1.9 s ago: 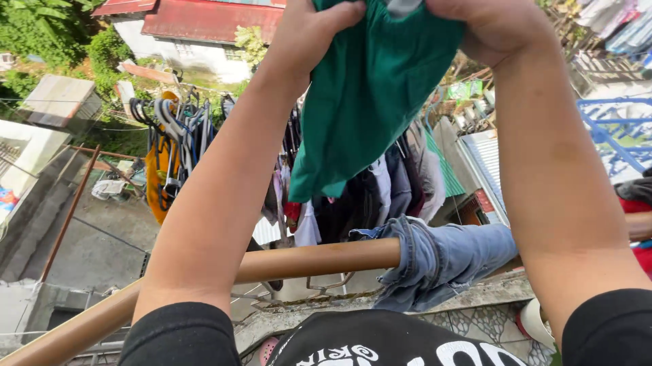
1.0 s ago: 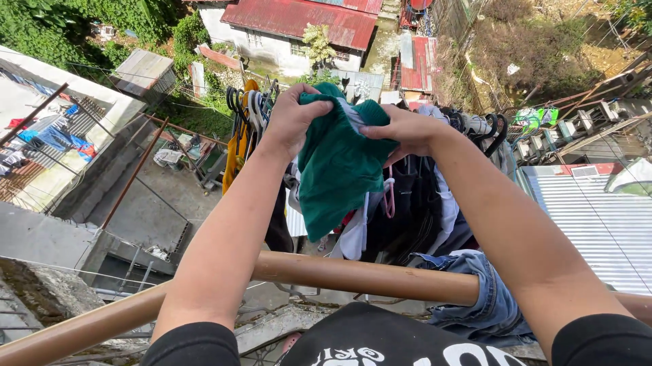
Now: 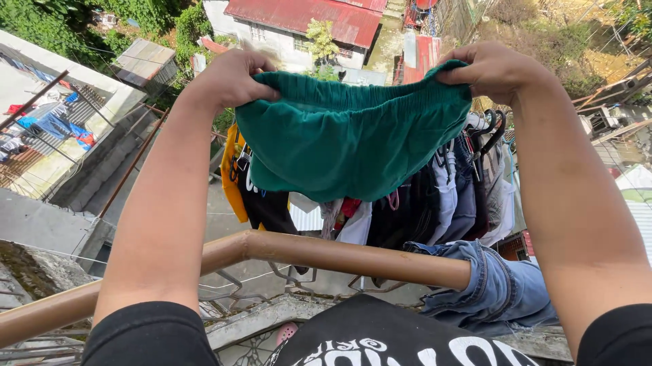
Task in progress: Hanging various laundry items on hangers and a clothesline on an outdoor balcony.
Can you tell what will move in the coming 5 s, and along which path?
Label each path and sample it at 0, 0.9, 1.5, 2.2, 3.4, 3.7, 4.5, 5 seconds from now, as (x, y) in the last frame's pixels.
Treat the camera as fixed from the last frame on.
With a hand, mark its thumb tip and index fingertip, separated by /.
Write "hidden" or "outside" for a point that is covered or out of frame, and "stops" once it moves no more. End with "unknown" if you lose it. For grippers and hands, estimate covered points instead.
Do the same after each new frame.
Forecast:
green shorts: (348, 134) (340, 188) (318, 213) (321, 206) (332, 218) (335, 210) (366, 198) (385, 206)
metal clip hanger: hidden hidden hidden (334, 111) (351, 131) (356, 113) (334, 96) (351, 128)
left hand: (271, 95)/(272, 76) (250, 151)/(259, 147) (321, 187)/(313, 181) (329, 178)/(330, 176) (340, 190)/(339, 181) (350, 179)/(354, 167) (382, 160)/(381, 153) (407, 173)/(400, 169)
right hand: (445, 78)/(436, 72) (436, 140)/(413, 134) (333, 178)/(328, 175) (340, 127)/(355, 127) (370, 144)/(389, 146) (386, 133)/(387, 146) (408, 116)/(405, 115) (418, 138)/(423, 139)

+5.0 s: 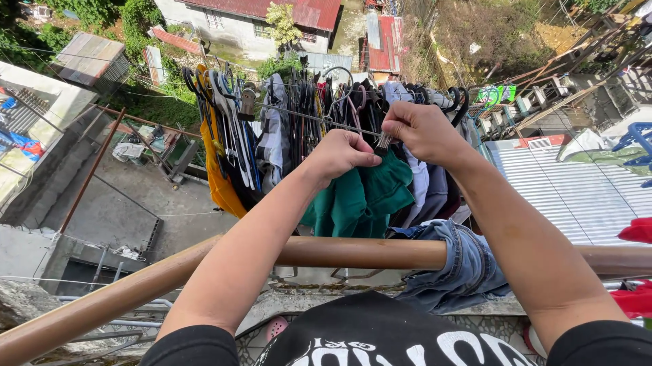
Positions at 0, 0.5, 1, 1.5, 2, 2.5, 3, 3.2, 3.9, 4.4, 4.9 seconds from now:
green shorts: (359, 197) (373, 197) (367, 194) (355, 204) (340, 190) (335, 196) (338, 191) (317, 175) (271, 213) (253, 196) (234, 198)
metal clip hanger: (318, 120) (330, 126) (352, 130) (374, 153) (383, 150) (376, 158) (367, 145) (337, 116) (285, 189) (263, 167) (252, 172)
left hand: (377, 162)/(370, 158) (379, 155)/(380, 152) (361, 112)/(371, 129) (369, 153)/(362, 143) (316, 136)/(319, 128) (324, 132)/(317, 128) (306, 116)/(300, 119) (266, 85)/(266, 88) (271, 139)/(273, 141) (250, 123)/(239, 126) (261, 107)/(254, 112)
right hand: (385, 126)/(390, 127) (390, 139)/(393, 146) (401, 123)/(401, 112) (334, 98)/(335, 103) (344, 98)/(349, 108) (337, 105)/(343, 115) (365, 107)/(377, 77) (378, 151)/(364, 141) (310, 202)/(319, 205) (277, 185)/(281, 191) (262, 199)/(268, 203)

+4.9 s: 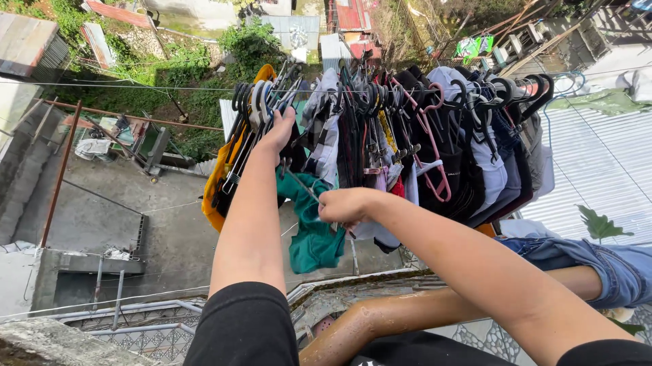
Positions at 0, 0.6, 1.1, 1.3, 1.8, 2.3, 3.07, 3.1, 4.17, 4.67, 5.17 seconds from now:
green shorts: (314, 229) (301, 160) (304, 145) (299, 142) stops
metal clip hanger: (304, 187) (311, 112) (306, 111) (300, 118) (280, 112) (303, 110) stops
blue denim shorts: (601, 269) (601, 269) (601, 269) (601, 269) (601, 269) (601, 269) (551, 256) (554, 256) outside hidden hidden
left hand: (291, 108)/(274, 112) (268, 104)/(251, 108) (297, 122)/(300, 137) (313, 153)/(301, 149) (287, 155)/(273, 146) (434, 148)/(409, 148) (466, 190)/(449, 191) (463, 189)/(449, 187) outside unknown
right hand: (322, 216)/(329, 219) (316, 138)/(322, 146) (299, 133)/(302, 139) (308, 127)/(304, 138) (337, 177)/(331, 168) (438, 144)/(435, 135) (506, 192)/(515, 189) (506, 194)/(511, 188) unknown

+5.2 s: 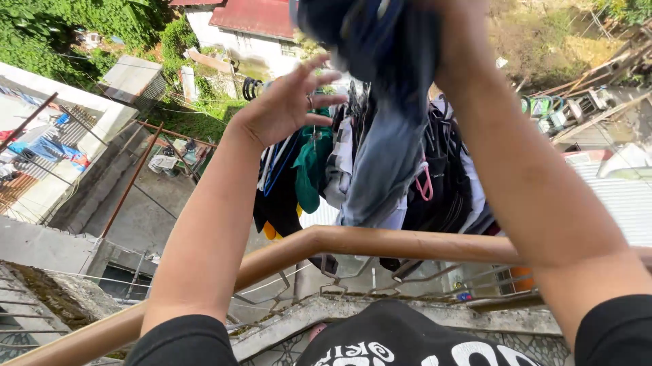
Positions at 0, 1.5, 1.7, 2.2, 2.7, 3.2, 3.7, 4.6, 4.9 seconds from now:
blue denim shorts: hidden (336, 186) (323, 194) (330, 210) (315, 217) (284, 224) (282, 225) (307, 224) (332, 236)
white plastic hanger: hidden hidden hidden (268, 141) (268, 141) (276, 143) (282, 140) (294, 131) (315, 133)
left hand: (323, 120)/(342, 91) (216, 160)/(216, 148) (220, 171)/(217, 164) (308, 195)/(319, 178) (322, 193)/(328, 201) (329, 213)/(336, 217) (328, 215)/(337, 219) (343, 223)/(349, 230) (356, 231)/(360, 238)

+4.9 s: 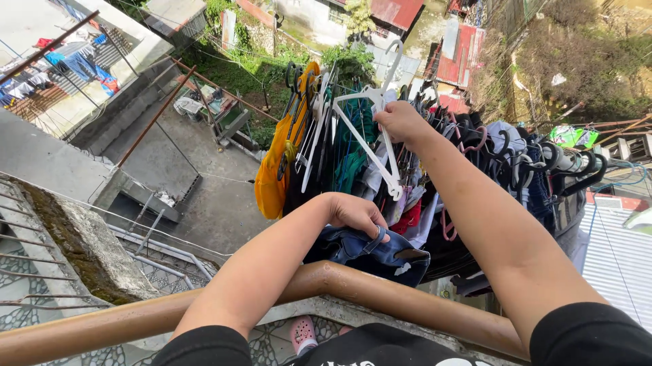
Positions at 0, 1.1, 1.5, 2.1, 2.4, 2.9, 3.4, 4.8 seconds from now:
blue denim shorts: (372, 254) (423, 182) (428, 192) (538, 206) (544, 205) (543, 206) (625, 235) (582, 243)
white plastic hanger: (372, 127) (457, 218) (514, 235) outside outside outside outside outside
left hand: (385, 239)/(385, 245) (448, 87)/(457, 95) (472, 87)/(458, 97) (464, 167)/(485, 100) (425, 153)/(432, 125) (419, 159)/(432, 130) (612, 205)/(620, 173) (517, 143)/(552, 138)
right hand: (377, 113)/(379, 121) (487, 153)/(483, 183) (477, 169)/(514, 167) outside outside outside outside outside

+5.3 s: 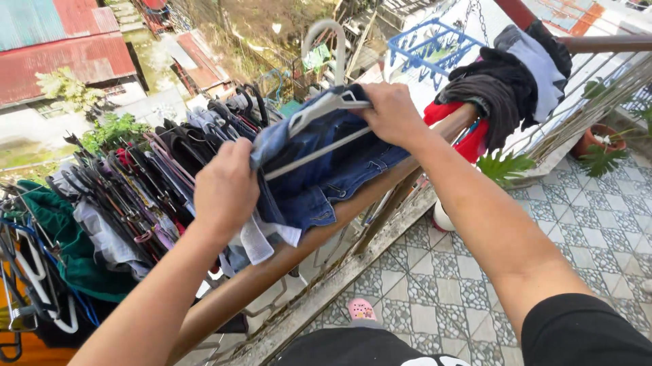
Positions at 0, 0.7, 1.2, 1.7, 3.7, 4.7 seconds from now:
blue denim shorts: (311, 173) (419, 106) (397, 89) (341, 102) (308, 139) (308, 139)
white plastic hanger: (326, 122) (394, 86) (385, 59) (331, 86) (267, 127) (267, 127)
pile of dark, grey and red clothes: (499, 91) (499, 91) (499, 91) (499, 91) hidden (426, 150)
left hand: (252, 167)/(249, 154) (377, 151)/(368, 140) (325, 155)/(316, 137) (307, 183)/(292, 167) (420, 105)/(396, 109) (444, 121)/(419, 124)
right hand: (353, 108)/(358, 99) (395, 73)/(389, 71) (395, 51)/(388, 47) (343, 95)/(348, 92) unknown

